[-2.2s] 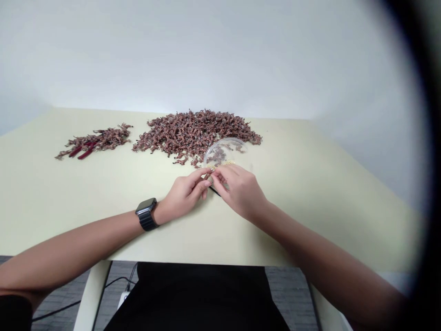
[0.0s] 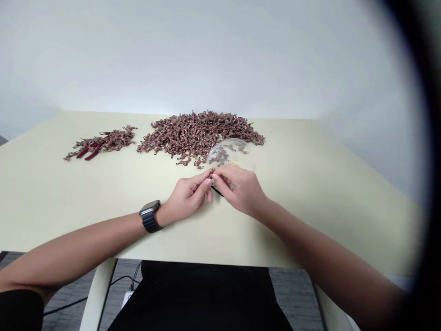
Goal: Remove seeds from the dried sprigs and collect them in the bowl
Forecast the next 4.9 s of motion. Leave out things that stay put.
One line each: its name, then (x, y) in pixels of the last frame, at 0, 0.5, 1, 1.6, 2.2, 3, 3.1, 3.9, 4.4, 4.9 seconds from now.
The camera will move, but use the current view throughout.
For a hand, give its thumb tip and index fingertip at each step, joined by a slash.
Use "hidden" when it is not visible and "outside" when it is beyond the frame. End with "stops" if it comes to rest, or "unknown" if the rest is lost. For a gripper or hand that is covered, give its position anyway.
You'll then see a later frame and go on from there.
left hand: (211, 184)/(218, 187) (211, 186)/(218, 179) (212, 184)/(220, 182) (212, 188)/(219, 175) (212, 181)/(215, 193) (211, 183)/(220, 175) (212, 182)/(221, 176) (214, 188)/(220, 185) (212, 183)/(219, 174) (211, 191)/(220, 173)
right hand: (218, 178)/(216, 185) (213, 175)/(218, 185) (217, 179)/(218, 186) (215, 175)/(218, 187) (218, 180)/(217, 184) (215, 175)/(219, 184) (216, 176)/(220, 184) (216, 178)/(227, 189) (219, 178)/(218, 180) (217, 178)/(223, 190)

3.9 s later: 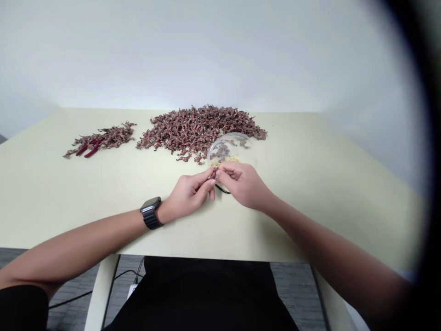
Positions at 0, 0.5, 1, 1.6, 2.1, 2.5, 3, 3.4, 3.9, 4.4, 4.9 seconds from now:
small dried reddish-brown sprig: (214, 173) (213, 169) (215, 172) (215, 171) (214, 170) (214, 171) (215, 175) (204, 159) (200, 155) (189, 148) (198, 156)
small black pliers: (220, 188) (220, 188) (220, 188) (220, 188) (220, 188) (220, 188) (220, 188) (220, 188) (214, 184) (201, 176) (211, 162)
left hand: (215, 184)/(221, 180) (213, 179)/(220, 169) (212, 186)/(221, 168) (214, 181)/(218, 187) (213, 180)/(220, 169) (215, 180)/(217, 191) (216, 185)/(222, 186) (204, 165)/(206, 156) (201, 158)/(201, 160) (193, 147)/(191, 152) (208, 162)/(205, 164)
right hand: (217, 173)/(228, 184) (220, 173)/(219, 175) (218, 173)/(224, 186) (220, 177)/(226, 185) (220, 174)/(226, 182) (220, 178)/(222, 184) (219, 181)/(226, 190) (219, 181)/(228, 188) (227, 192)/(232, 196) (216, 190)/(222, 192) (220, 174)/(224, 177)

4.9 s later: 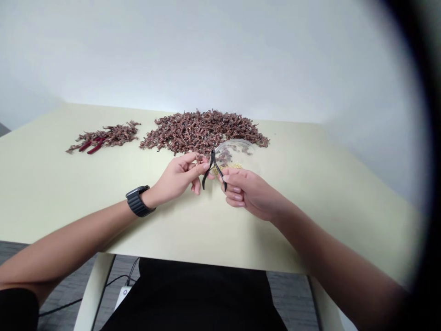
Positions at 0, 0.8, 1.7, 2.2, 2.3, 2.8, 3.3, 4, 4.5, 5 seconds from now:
small black pliers: (214, 166) (214, 164) (224, 163) (222, 165) (222, 166) (220, 165) (225, 162) (221, 165) stops
left hand: (210, 166)/(207, 168) (212, 170)/(211, 173) (204, 163)/(204, 170) (207, 168)/(214, 162) (207, 168)/(214, 161) (206, 170)/(215, 158) (202, 165)/(209, 154) (205, 168)/(214, 157) stops
right hand: (221, 179)/(225, 182) (222, 166)/(205, 183) (226, 171)/(227, 175) (226, 175)/(228, 169) (225, 174)/(227, 169) (225, 170)/(225, 178) (228, 171)/(229, 166) (226, 174)/(224, 163) stops

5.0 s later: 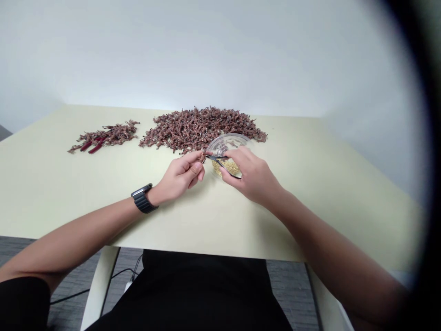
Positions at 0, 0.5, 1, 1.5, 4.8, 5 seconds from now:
right hand: (223, 169)/(222, 159) (223, 170)/(223, 159) (223, 169)/(222, 163) (226, 164)/(224, 176) (227, 169)/(231, 163) (225, 169)/(227, 162)

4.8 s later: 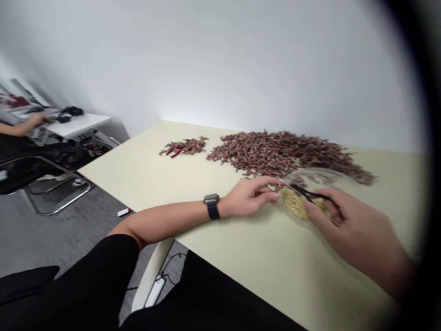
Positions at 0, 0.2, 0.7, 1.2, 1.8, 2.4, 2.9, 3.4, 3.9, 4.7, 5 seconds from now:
left hand: (282, 197)/(285, 185) (280, 194)/(281, 184) (281, 195)/(281, 184) (278, 196)/(283, 184) (280, 192)/(280, 180) (284, 195)/(283, 184) (277, 197)/(291, 186) (280, 189)/(279, 180) (284, 193)/(281, 183) (273, 190)/(274, 191) (280, 191)/(275, 191)
right hand: (306, 205)/(314, 199) (306, 205)/(309, 197) (307, 207)/(305, 197) (306, 205)/(301, 203) (313, 204)/(313, 196) (306, 207)/(305, 196) (310, 205)/(306, 212) (313, 202)/(314, 193) (305, 205)/(304, 194) (312, 202)/(309, 213) (311, 201)/(308, 203)

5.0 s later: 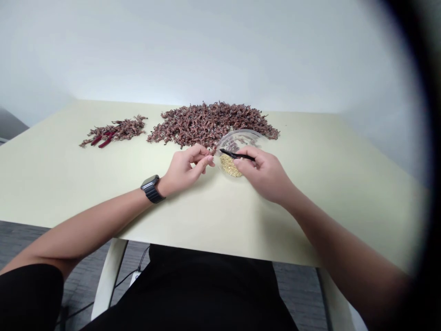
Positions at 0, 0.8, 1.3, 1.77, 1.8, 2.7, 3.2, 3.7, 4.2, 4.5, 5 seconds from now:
small black pliers: (232, 154) (229, 159) (229, 160) (227, 166) (227, 165) (226, 162) stops
left hand: (213, 159)/(211, 160) (215, 163)/(210, 166) (213, 164)/(211, 164) (201, 160)/(212, 161) (202, 160)/(213, 162) (210, 165)/(202, 171) (209, 164)/(202, 170) (212, 163)/(204, 169) (211, 162)/(208, 166) (214, 162)/(212, 172) (208, 160)/(212, 160)
right hand: (235, 162)/(235, 163) (232, 167)/(231, 159) (234, 165)/(238, 170) (235, 166)/(233, 176) (235, 165)/(233, 176) (231, 170)/(231, 161) (231, 170)/(230, 162) (231, 165)/(230, 168) (231, 162)/(229, 169) (228, 168)/(230, 170) (230, 164)/(229, 172)

